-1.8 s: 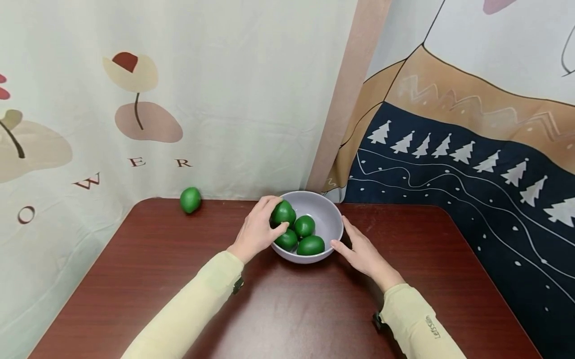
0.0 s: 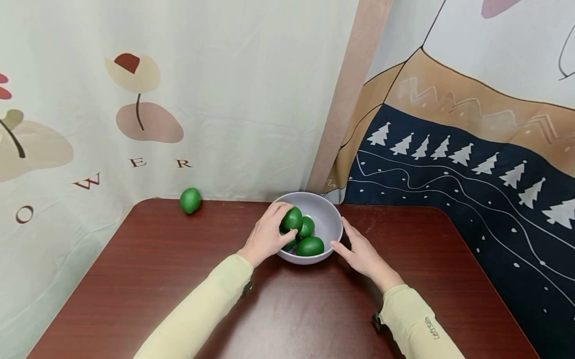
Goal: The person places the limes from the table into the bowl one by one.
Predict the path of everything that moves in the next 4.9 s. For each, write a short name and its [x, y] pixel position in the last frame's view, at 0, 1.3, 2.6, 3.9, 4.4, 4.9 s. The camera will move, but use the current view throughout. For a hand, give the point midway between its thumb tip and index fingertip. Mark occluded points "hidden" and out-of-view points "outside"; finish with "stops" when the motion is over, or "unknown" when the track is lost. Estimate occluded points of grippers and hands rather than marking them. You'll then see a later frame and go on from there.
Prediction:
green lime: [291, 218] [301, 226] stops
left hand: [288, 221] [296, 226] [293, 222] [262, 216] [246, 213] [232, 211]

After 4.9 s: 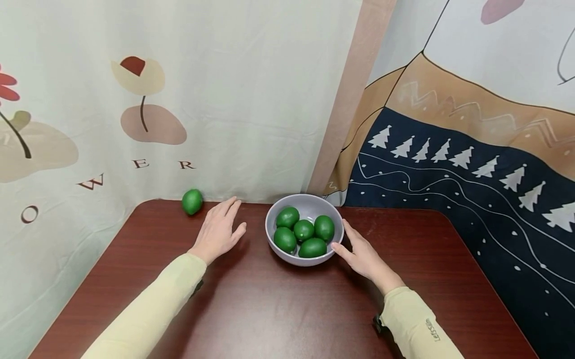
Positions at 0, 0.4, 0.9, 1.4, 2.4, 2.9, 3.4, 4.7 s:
left hand: [234, 212] [224, 210] [210, 207] [196, 205] [187, 202] [187, 199] [190, 201] [190, 206]

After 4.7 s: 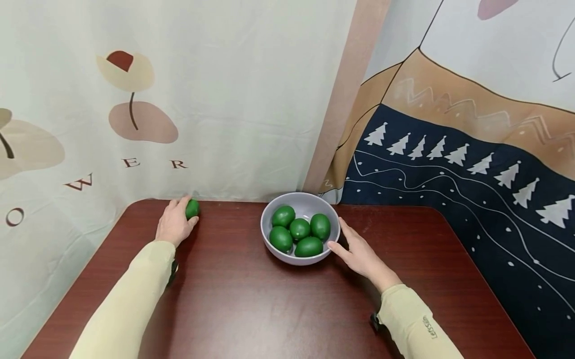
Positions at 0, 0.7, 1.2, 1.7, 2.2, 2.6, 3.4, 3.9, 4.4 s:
green lime: [190, 208] [192, 208] [200, 208] [208, 204] [219, 200] [230, 198] [247, 196] [256, 198] [267, 201]
left hand: [184, 206] [187, 205] [194, 204] [203, 200] [214, 197] [227, 196] [245, 195] [255, 196] [265, 200]

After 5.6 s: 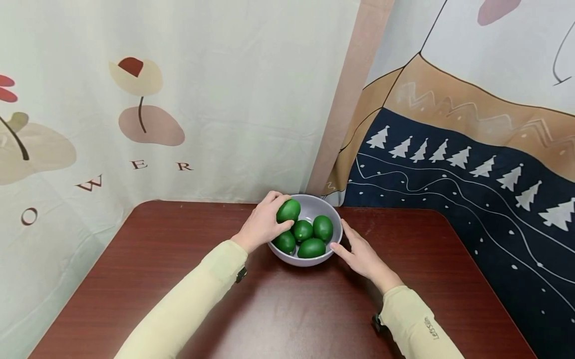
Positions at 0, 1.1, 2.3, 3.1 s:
green lime: [287, 211] [297, 211] [305, 207] hidden
left hand: [284, 210] [292, 209] [302, 205] unknown

